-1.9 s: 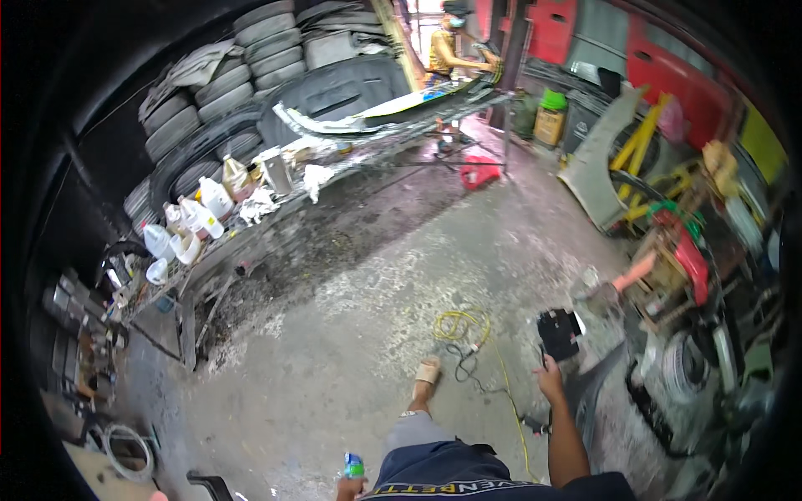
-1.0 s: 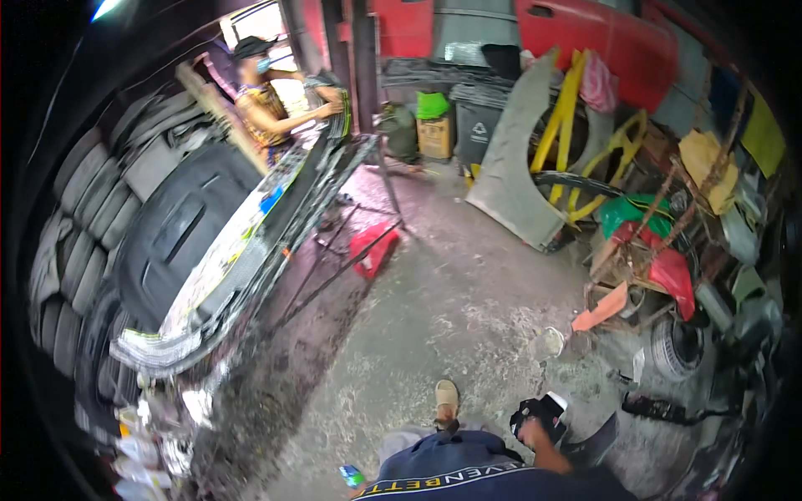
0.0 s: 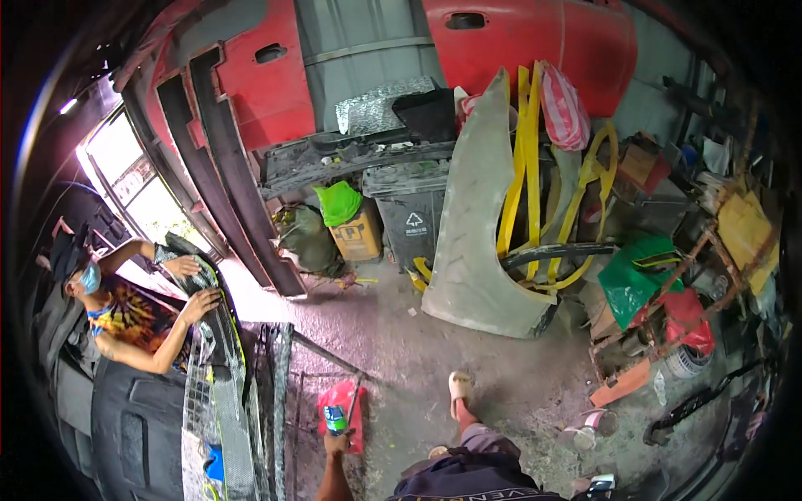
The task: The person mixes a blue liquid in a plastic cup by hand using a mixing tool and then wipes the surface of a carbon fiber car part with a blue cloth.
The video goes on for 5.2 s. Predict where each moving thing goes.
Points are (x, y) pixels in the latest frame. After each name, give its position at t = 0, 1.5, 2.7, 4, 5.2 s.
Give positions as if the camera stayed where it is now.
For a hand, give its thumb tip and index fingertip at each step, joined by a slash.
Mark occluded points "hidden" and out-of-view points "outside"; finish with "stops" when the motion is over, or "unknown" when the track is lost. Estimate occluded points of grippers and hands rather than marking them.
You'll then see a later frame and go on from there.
plastic bottle with green and blue label: (335, 421) (372, 250) (508, 287) outside hidden
thin metal spatula: hidden (485, 330) (428, 473) hidden hidden
left hand: (351, 429)/(344, 427) (371, 258)/(368, 264) (498, 296)/(494, 296) outside unknown
right hand: (539, 468)/(539, 473) (479, 333)/(482, 332) (414, 468)/(411, 472) outside unknown

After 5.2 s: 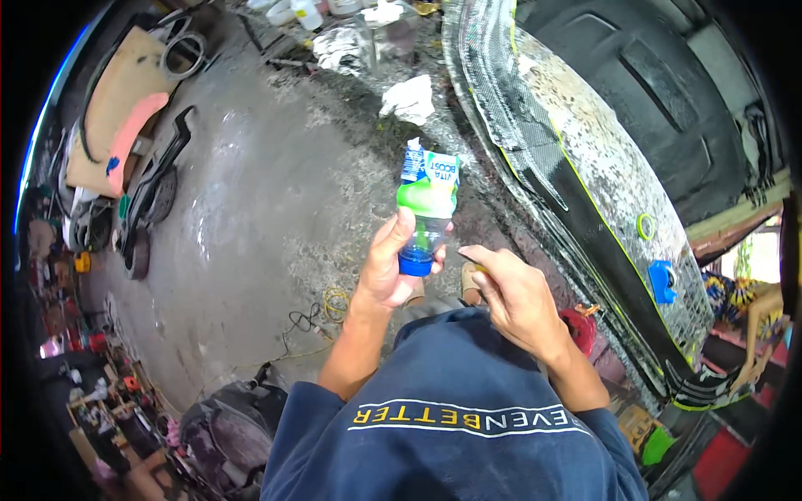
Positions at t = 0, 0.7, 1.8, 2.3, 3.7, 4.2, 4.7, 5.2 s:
plastic bottle with green and blue label: (426, 200) (381, 216) (364, 243) (347, 273) (420, 324) (423, 260) (390, 253) (368, 277)
yellow utility knife: (476, 264) (425, 254) hidden (415, 293) hidden (449, 293) (419, 290) (401, 311)
thin metal spatula: hidden (331, 215) (292, 247) (285, 267) (363, 297) (365, 252) (341, 263) (319, 273)
left hand: (398, 208)/(433, 208) (392, 247)/(382, 221) (418, 303)/(345, 235) (384, 326)/(346, 261) (442, 401)/(413, 303) (419, 319)/(397, 277) (393, 303)/(358, 271) (380, 335)/(357, 292)
right hand: (478, 280)/(467, 249) (453, 268)/(437, 252) (446, 280)/(432, 270) (416, 309)/(390, 274) (448, 344)/(439, 335) (443, 312)/(444, 295) (411, 311)/(404, 280) (400, 331)/(400, 314)

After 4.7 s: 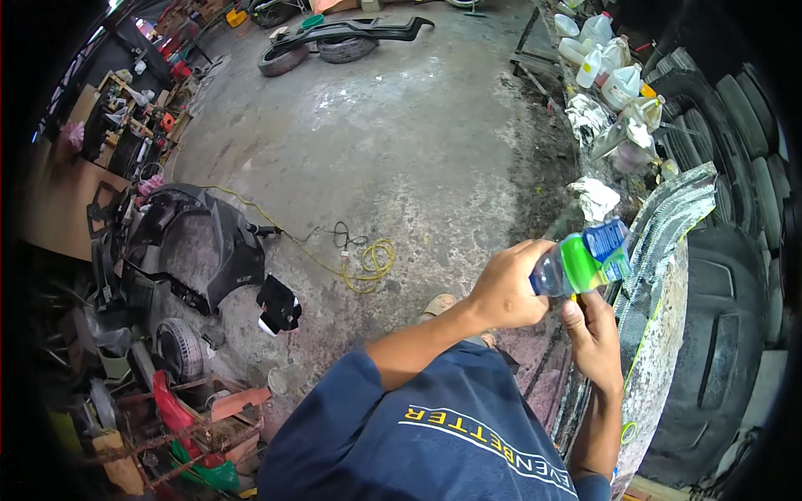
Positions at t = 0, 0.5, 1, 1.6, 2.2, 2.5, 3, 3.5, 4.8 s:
plastic bottle with green and blue label: (585, 261) (559, 258) (568, 276) (545, 260) (545, 253) (552, 264) (552, 249) stops
yellow utility knife: (574, 297) (550, 297) (552, 316) (539, 302) hidden hidden hidden hidden (551, 278)
thin metal spatula: (549, 233) (531, 221) (537, 242) (508, 227) hidden hidden hidden hidden hidden
left hand: (545, 289)/(555, 248) (517, 298)/(535, 258) (513, 318)/(541, 273) (503, 296)/(518, 258) (511, 313)/(528, 267) (512, 329)/(537, 269) (515, 286)/(518, 246) (519, 309)/(537, 263) (512, 313)/(536, 279)
right hand: (561, 303)/(563, 284) (542, 307)/(535, 301) (551, 321)/(543, 324) (533, 308)/(539, 322) (537, 297)/(546, 302) (537, 301)/(545, 303) (542, 286)/(547, 289) stops

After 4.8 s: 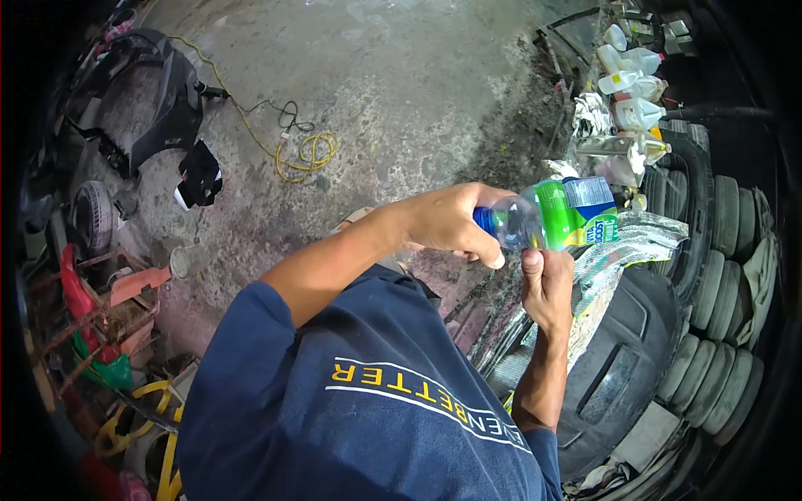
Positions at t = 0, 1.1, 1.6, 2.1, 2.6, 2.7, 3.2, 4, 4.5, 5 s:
plastic bottle with green and blue label: (561, 214) (559, 213) (561, 211) (566, 223) (562, 222) (562, 221) (559, 228) (531, 250) (497, 287) (488, 370)
clear bottle top with blue cap: hidden hidden hidden hidden hidden hidden hidden (477, 235) (447, 260) (428, 314)
yellow utility knife: (534, 243) (530, 241) (532, 244) (534, 244) (532, 250) (530, 249) (527, 251) (567, 289) (504, 300) (462, 382)
thin metal spatula: hidden hidden hidden hidden hidden hidden hidden (520, 193) (489, 238) (451, 327)
left hand: (493, 264)/(526, 238) (491, 256)/(518, 221) (496, 254)/(520, 229) (503, 263)/(529, 224) (503, 261)/(525, 234) (500, 263)/(525, 239) (492, 267)/(524, 236) (484, 273)/(508, 232) (439, 294)/(471, 265) (405, 324)/(420, 318)
right hand: (525, 252)/(525, 253) (523, 248)/(523, 259) (523, 252)/(521, 250) (525, 250)/(524, 233) (522, 255)/(522, 239) (521, 255)/(522, 238) (519, 256)/(518, 228) (512, 293)/(565, 238) (464, 307)/(502, 276) (440, 386)/(478, 370)

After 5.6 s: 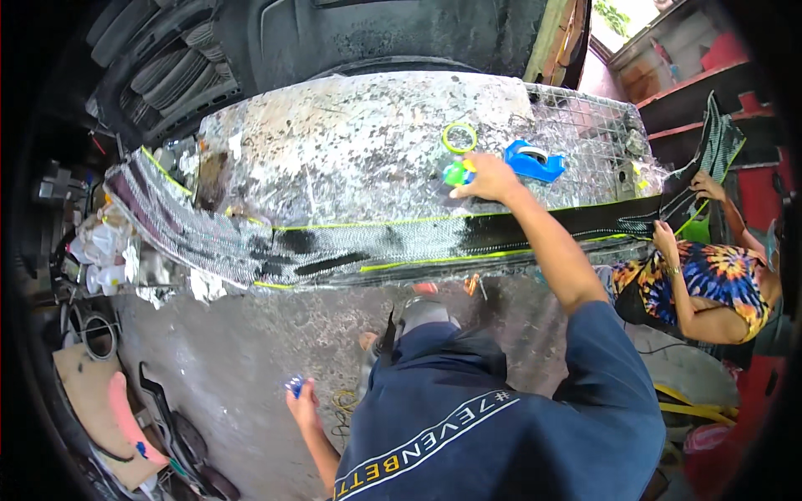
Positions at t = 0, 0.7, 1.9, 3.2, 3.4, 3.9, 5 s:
plastic bottle with green and blue label: (459, 173) (413, 167) stops
clear bottle top with blue cap: (296, 386) (325, 421) (243, 453) (112, 378) (110, 364) (106, 348) (106, 333)
yellow utility knife: (469, 165) (448, 177) stops
thin metal spatula: (329, 429) (305, 412) (231, 447) (102, 360) (98, 344) (98, 328) (92, 308)
small white rag: hidden hidden hidden (113, 380) (117, 366) (103, 354) (120, 343)
left hand: (311, 383)/(305, 386) (331, 410)/(331, 415) (249, 461)/(246, 451) (107, 382)/(112, 369) (104, 363)/(109, 357) (97, 343)/(104, 341) (95, 325)/(103, 324)
right hand: (455, 199)/(464, 164) (449, 161)/(447, 139) (245, 455)/(248, 456) (119, 382)/(109, 377) (123, 374)/(114, 365) (109, 364)/(99, 353) (122, 350)/(112, 332)

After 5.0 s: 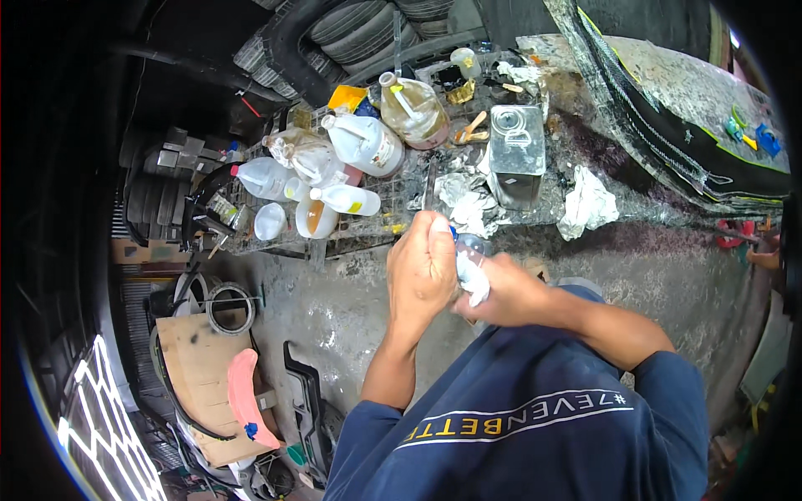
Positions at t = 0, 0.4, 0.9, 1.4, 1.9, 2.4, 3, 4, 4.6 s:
clear bottle top with blue cap: (465, 247) (455, 257) (457, 273) (456, 264) (443, 264) (408, 256) (428, 260) (406, 283) (423, 288)
thin metal spatula: (429, 188) (434, 193) (442, 201) (434, 192) (413, 193) (398, 196) (396, 192) (397, 211) (395, 218)
small white rag: (472, 278) (481, 287) (481, 324) (463, 274) (478, 303) (519, 252) (472, 296) (566, 252) (533, 270)
left hand: (433, 224)/(445, 232) (422, 253)/(441, 221) (429, 246)/(450, 249) (424, 231)/(449, 241) (404, 243)/(435, 240) (372, 229)/(411, 235) (380, 235)/(419, 240) (361, 253)/(407, 254) (361, 268)/(415, 263)
right hand: (469, 294)/(450, 256) (473, 321)/(451, 290) (472, 350)/(436, 288) (472, 300)/(457, 270) (471, 313)/(433, 286) (520, 281)/(503, 248) (476, 307)/(445, 287) (570, 252)/(560, 243) (529, 294)/(524, 276)

